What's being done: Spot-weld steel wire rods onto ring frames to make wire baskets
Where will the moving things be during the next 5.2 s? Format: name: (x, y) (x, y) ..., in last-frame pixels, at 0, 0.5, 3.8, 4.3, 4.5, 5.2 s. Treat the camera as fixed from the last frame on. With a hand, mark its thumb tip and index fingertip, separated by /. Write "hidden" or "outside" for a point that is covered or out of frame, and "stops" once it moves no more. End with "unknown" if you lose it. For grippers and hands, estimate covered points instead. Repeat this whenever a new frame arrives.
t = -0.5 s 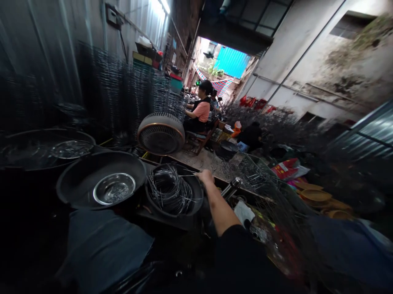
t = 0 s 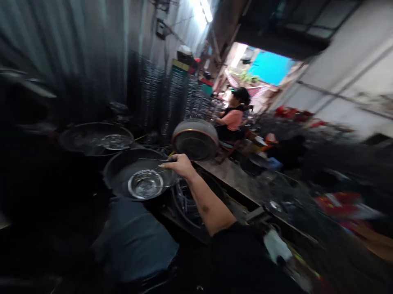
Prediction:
curved steel wire rod: (161, 166) (43, 191) (20, 181) (2, 189) (1, 189) (4, 187)
right hand: (163, 164)/(167, 164) (55, 196)/(72, 190) (42, 175)/(54, 172) (28, 194)/(49, 189) (18, 197)/(40, 191) (17, 193)/(40, 186)

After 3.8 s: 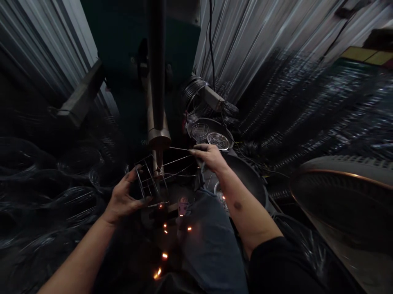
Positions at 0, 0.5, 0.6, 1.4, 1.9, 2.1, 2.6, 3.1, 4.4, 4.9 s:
steel wire basket frame: (154, 181) (152, 179) (151, 179) (153, 176) (153, 174) (153, 174) (155, 176) (159, 201) (149, 230) (158, 206)
curved steel wire rod: (180, 149) (176, 152) (175, 152) (175, 150) (175, 149) (175, 149) (176, 149) (180, 171) (181, 190) (187, 177)
left hand: (150, 195)/(139, 165) (149, 192)/(135, 163) (148, 192)/(134, 163) (149, 189)/(137, 160) (150, 187)/(137, 160) (151, 186)/(139, 160) (151, 188)/(140, 161) (147, 219)/(135, 183) unknown
right hand: (191, 152)/(193, 151) (185, 163)/(190, 163) (180, 162)/(186, 162) (179, 158)/(185, 158) (180, 157)/(185, 156) (180, 156)/(185, 156) (180, 156)/(185, 155) (195, 168)/(196, 162) (165, 208)/(165, 204) (178, 176)/(181, 179)

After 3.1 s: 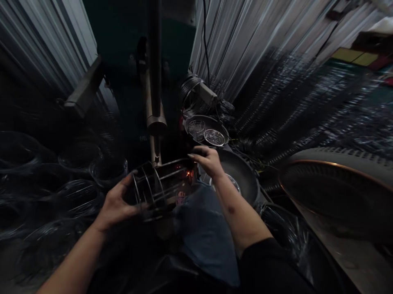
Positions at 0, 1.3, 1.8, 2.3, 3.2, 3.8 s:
steel wire basket frame: (157, 188) (147, 210) (155, 191) (154, 177) (152, 168) (152, 170)
curved steel wire rod: (176, 161) (177, 177) (182, 165) (176, 152) (174, 145) (175, 147)
right hand: (189, 158)/(190, 153) (162, 191)/(162, 189) (173, 164)/(176, 167) (168, 153)/(172, 156) (166, 143)/(169, 148) (167, 147)/(171, 150)

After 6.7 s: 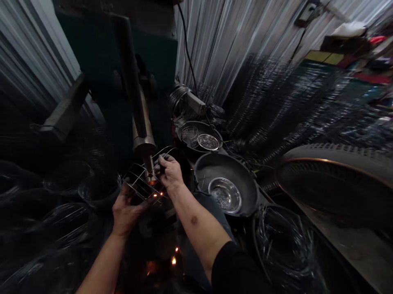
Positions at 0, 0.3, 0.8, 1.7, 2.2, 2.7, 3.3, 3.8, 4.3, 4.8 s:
steel wire basket frame: (144, 181) (138, 191) (167, 256) (164, 271) (160, 261) (161, 255) (160, 250) (159, 243) (157, 246) (158, 247)
curved steel wire rod: (162, 151) (164, 166) (162, 205) (150, 184) (150, 175) stops
right hand: (157, 153)/(162, 157) (146, 189)/(150, 187) (137, 267)/(130, 255) (162, 184)/(160, 182) (163, 176)/(159, 176) (162, 174)/(158, 173) (162, 174)/(158, 173) (161, 171)/(161, 170) (162, 172)/(165, 169) (163, 172)/(167, 170)

